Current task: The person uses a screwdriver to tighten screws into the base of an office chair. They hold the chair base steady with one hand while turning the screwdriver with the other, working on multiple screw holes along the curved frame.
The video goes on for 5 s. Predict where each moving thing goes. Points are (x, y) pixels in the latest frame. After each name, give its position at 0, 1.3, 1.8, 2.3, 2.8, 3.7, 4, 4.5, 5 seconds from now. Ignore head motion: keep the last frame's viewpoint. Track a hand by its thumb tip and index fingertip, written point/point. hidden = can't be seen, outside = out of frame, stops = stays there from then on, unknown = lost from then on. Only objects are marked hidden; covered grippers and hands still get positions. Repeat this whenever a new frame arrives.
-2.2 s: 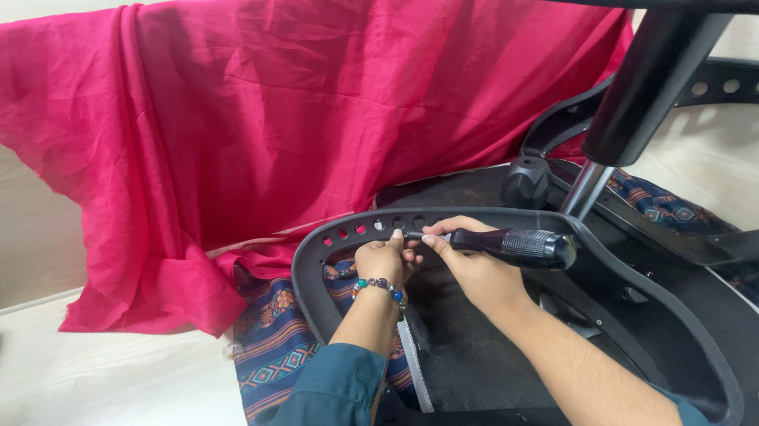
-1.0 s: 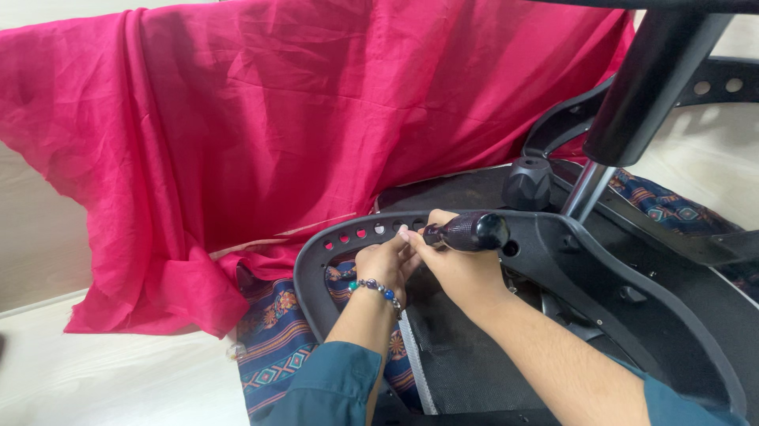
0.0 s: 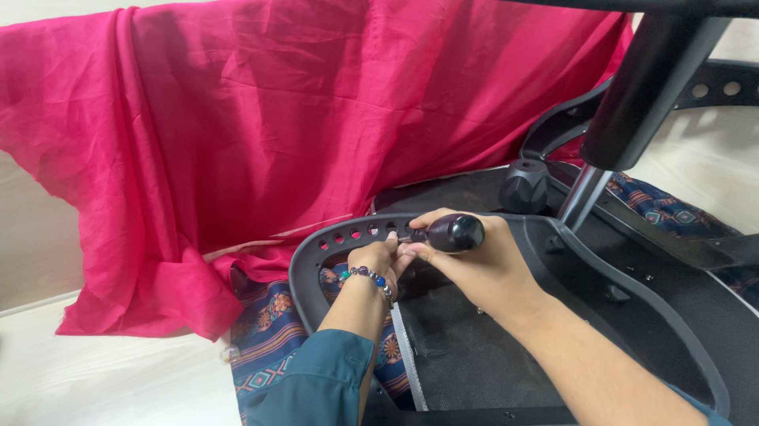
black-handled screwdriver: (436, 234) (426, 243) (442, 216) (437, 246) (443, 230) (422, 215) (414, 243) (392, 238) (404, 204)
left hand: (393, 234)/(399, 236) (384, 238)/(390, 238) (386, 237)/(392, 239) (385, 238)/(393, 239) (375, 230)/(388, 235) (388, 234)/(393, 234) (381, 240)/(392, 236) (370, 233)/(379, 228) (383, 227)/(388, 226)
right hand: (413, 252)/(412, 233) (397, 243)/(419, 244) (419, 239)/(410, 219) (397, 242)/(404, 239) (417, 243)/(418, 228) (394, 231)/(389, 233) (407, 253)/(389, 233) (376, 244)/(381, 238) (389, 229)/(371, 210)

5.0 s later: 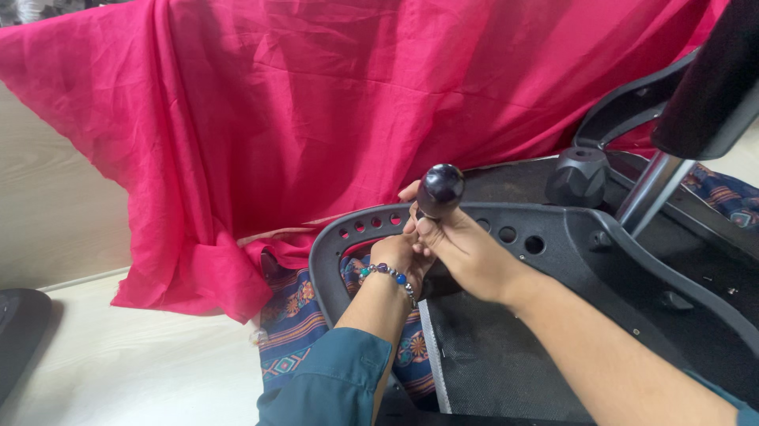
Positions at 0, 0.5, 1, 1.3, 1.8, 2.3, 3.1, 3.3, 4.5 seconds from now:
black-handled screwdriver: (435, 196) (433, 217) (453, 188) (461, 194) (457, 188) (461, 195) (464, 212) (461, 217) (443, 208)
left hand: (416, 220)/(422, 219) (406, 223)/(418, 220) stops
right hand: (418, 222)/(401, 202) (406, 233)/(413, 224) (442, 202)/(423, 180) (442, 221)/(470, 146) (438, 209)/(454, 162) (453, 214)/(462, 125) (466, 235)/(459, 190) (462, 244)/(461, 202) (434, 178)/(457, 170)

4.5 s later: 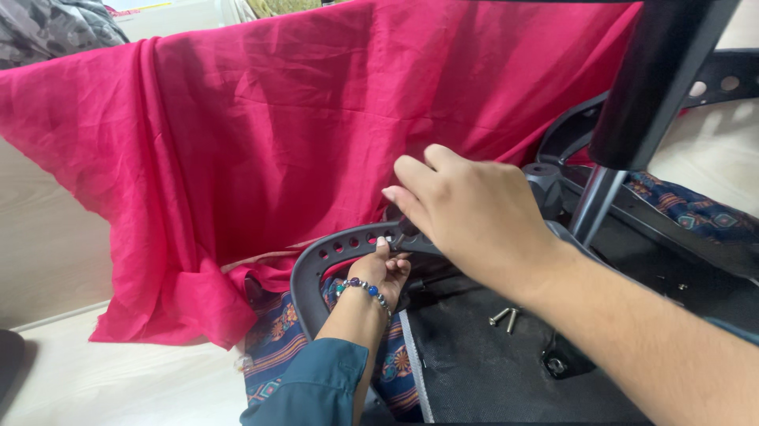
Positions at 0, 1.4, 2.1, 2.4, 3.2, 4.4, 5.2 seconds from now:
black-handled screwdriver: (404, 221) (445, 226) (425, 212) (427, 202) (426, 223) (450, 241) (401, 218)
left hand: (378, 238)/(392, 244) (390, 236)/(398, 242) (388, 239)/(399, 243) (394, 239)/(400, 244) (390, 239)/(394, 245) (352, 237)/(395, 246) (358, 235)/(401, 248)
right hand: (394, 195)/(415, 187) (465, 240)/(437, 202) (419, 233)/(432, 199) (403, 200)/(453, 197) (431, 246)/(417, 215) (449, 263)/(436, 236) (384, 224)/(426, 213)

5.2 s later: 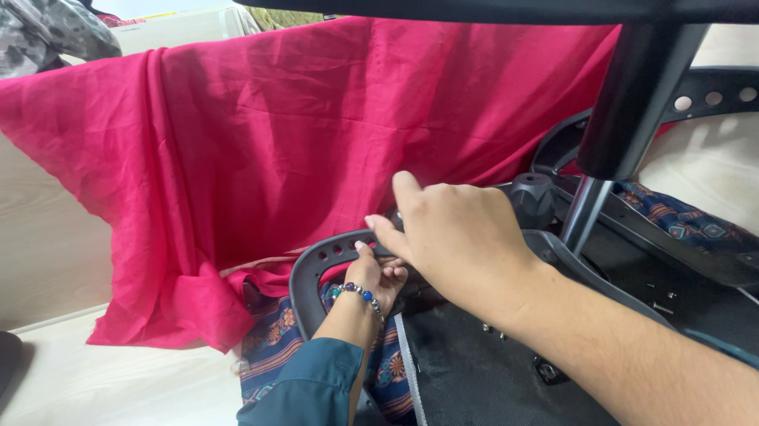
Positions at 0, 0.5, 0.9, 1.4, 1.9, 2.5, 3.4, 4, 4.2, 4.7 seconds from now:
black-handled screwdriver: (397, 222) (384, 243) (360, 229) (382, 205) (390, 207) (407, 213) hidden hidden (391, 239) (376, 231)
left hand: (355, 240)/(397, 254) (383, 244)/(394, 240) (381, 226)/(399, 221) (393, 236)/(399, 241) (389, 243)/(395, 250) (394, 241)/(397, 246) (401, 248)/(403, 249) (398, 237)/(406, 239) (405, 236)/(405, 244) (377, 226)/(399, 241)
right hand: (380, 227)/(422, 218) (381, 268)/(361, 249) (344, 256)/(351, 215) (340, 223)/(354, 173) (402, 207)/(358, 178) (383, 228)/(392, 201) (398, 290)/(407, 277) (360, 253)/(379, 216) (369, 221)/(382, 209) (395, 239)/(379, 224)

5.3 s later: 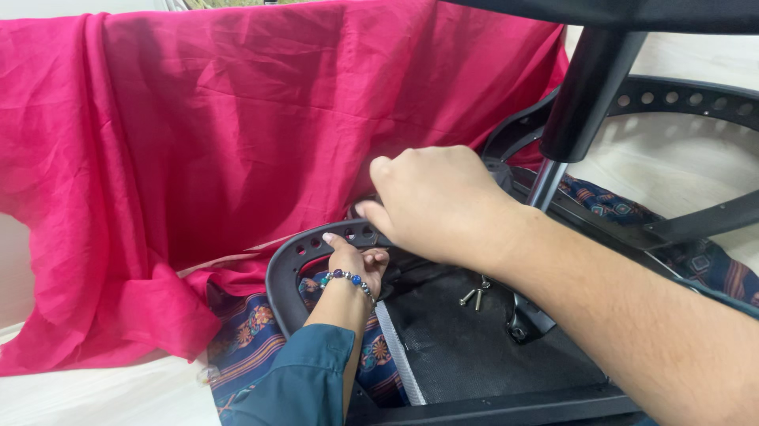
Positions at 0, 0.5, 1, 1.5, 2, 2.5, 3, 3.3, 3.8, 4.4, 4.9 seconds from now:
black-handled screwdriver: (377, 222) (383, 228) (388, 224) (393, 219) (401, 205) (420, 198) (434, 215) (386, 239) (392, 229) (400, 215) (395, 211)
left hand: (323, 233)/(364, 240) (328, 233)/(367, 241) (375, 241)/(377, 236) (369, 226)/(374, 238) (370, 229)/(372, 238) (369, 246)/(371, 244) (370, 250)/(367, 244) (369, 244)/(368, 243) (366, 250)/(370, 238) (365, 248)/(363, 247) (365, 242)/(366, 247)
right hand: (362, 210)/(403, 197) (397, 249)/(374, 234) (363, 249)/(375, 225) (389, 242)/(375, 220) (394, 224)/(391, 196) (403, 177)/(432, 163) (451, 229)/(433, 198) (419, 239)/(418, 232) (383, 247)/(407, 238) (386, 238)/(387, 216) (403, 228)/(383, 202)

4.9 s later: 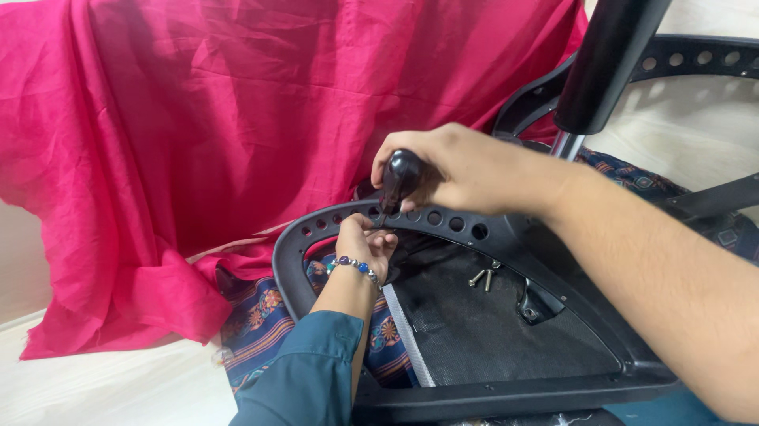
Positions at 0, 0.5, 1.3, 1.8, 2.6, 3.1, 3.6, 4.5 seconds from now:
black-handled screwdriver: (395, 187) (399, 180) (542, 166) (624, 176) (651, 201) (644, 211) (638, 210) (664, 267)
left hand: (369, 221)/(370, 226) (368, 229)/(367, 228) (384, 215)/(377, 224) (377, 180)/(409, 198) (444, 214)/(443, 221) (453, 222)/(459, 236) (504, 251)/(509, 266) (505, 238)/(529, 258)
right hand: (404, 205)/(382, 178) (370, 199)/(400, 169) (578, 127)/(574, 149) (697, 132)/(690, 156) (707, 163)/(709, 181) (690, 172)/(688, 193) (678, 175)/(685, 190) (687, 262)/(729, 247)

